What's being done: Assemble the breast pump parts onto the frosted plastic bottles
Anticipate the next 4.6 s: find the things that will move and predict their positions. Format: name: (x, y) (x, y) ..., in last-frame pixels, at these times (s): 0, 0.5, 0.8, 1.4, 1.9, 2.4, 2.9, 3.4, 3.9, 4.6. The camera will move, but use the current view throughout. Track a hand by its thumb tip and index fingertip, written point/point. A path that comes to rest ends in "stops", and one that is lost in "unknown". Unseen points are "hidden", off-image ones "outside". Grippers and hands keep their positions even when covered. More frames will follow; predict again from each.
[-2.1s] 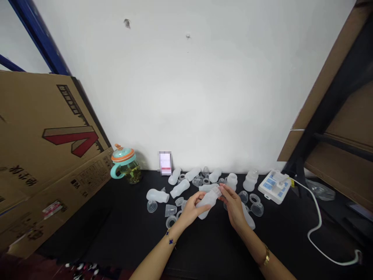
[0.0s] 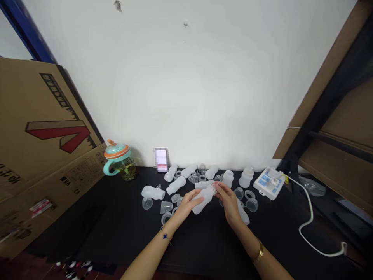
right hand: (217, 185)/(215, 182) (217, 185)/(215, 183) (217, 185)/(215, 183) (217, 185)/(213, 183) (216, 185)/(214, 184) (216, 186)/(215, 186) (215, 185)/(216, 190) (215, 186)/(213, 184) stops

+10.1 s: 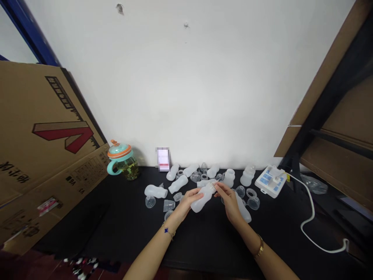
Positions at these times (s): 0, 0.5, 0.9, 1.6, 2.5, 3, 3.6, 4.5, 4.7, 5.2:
left hand: (204, 193)/(207, 192) (207, 198)/(205, 190) (208, 199)/(204, 188) (206, 200)/(203, 186) (206, 195)/(207, 191) (206, 196)/(209, 192) (209, 200)/(208, 190) stops

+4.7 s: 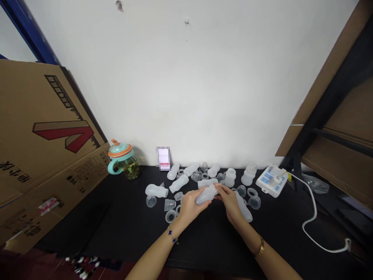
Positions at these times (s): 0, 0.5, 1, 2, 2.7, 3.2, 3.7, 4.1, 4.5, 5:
frosted plastic bottle: (206, 195) (206, 195) (207, 196) (208, 195) (206, 197) (204, 199) (205, 207) (206, 207) (208, 206) (209, 204)
left hand: (208, 201)/(206, 187) (208, 201)/(207, 187) (208, 200)/(208, 188) (205, 200)/(210, 189) (210, 200)/(208, 189) (206, 194)/(210, 192) (209, 200)/(213, 203) (211, 206)/(213, 204) (214, 208)/(216, 204) (215, 208)/(216, 200)
right hand: (216, 185)/(213, 185) (216, 185)/(213, 185) (216, 185)/(213, 186) (215, 186)/(213, 190) (216, 185)/(212, 187) (213, 189)/(208, 186) (212, 191)/(205, 190) (210, 195)/(207, 194) stops

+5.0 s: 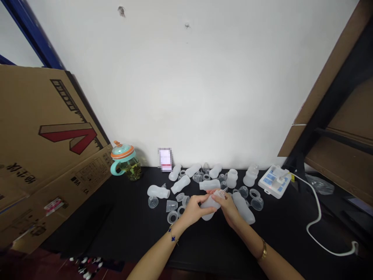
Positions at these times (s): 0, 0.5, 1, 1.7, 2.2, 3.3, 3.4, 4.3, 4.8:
frosted plastic bottle: (210, 205) (210, 204) (204, 196) (205, 195) stops
screw collar with silicone nipple: (220, 194) (218, 191) (205, 181) (205, 181) (206, 181) (208, 183) stops
left hand: (217, 209)/(218, 201) (216, 206)/(217, 194) (207, 193)/(207, 187) (207, 192)/(207, 186) (208, 195)/(207, 186) (209, 196)/(208, 187) (209, 196)/(208, 187) (208, 195)/(208, 187) (191, 182)/(189, 177)
right hand: (212, 194)/(210, 194) (213, 190)/(210, 187) (210, 193)/(207, 187) (209, 194)/(206, 188) (205, 201)/(205, 188) (205, 201)/(206, 191) (205, 201)/(207, 191) (205, 201)/(207, 191) (207, 198)/(208, 191)

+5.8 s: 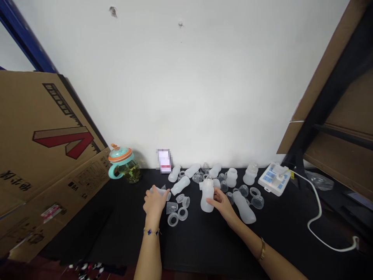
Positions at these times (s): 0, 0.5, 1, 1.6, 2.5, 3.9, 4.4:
screw collar with silicone nipple: (209, 182) (208, 182) (208, 182) (210, 181) (209, 182) (201, 186) (196, 191)
clear plastic dome cap: hidden hidden (183, 192) (196, 198) (195, 189) (185, 180) (185, 180)
left hand: (167, 188)/(153, 187) (173, 185)/(165, 178) (191, 187)/(190, 182) (197, 200)/(205, 195) (197, 192)/(194, 184) (179, 180)/(181, 179) (177, 180)/(179, 178)
right hand: (207, 199)/(208, 192) (207, 199)/(207, 192) (206, 199)/(207, 191) (207, 197)/(209, 192) (207, 197)/(208, 192) (206, 201)/(204, 194) (204, 205)/(201, 197)

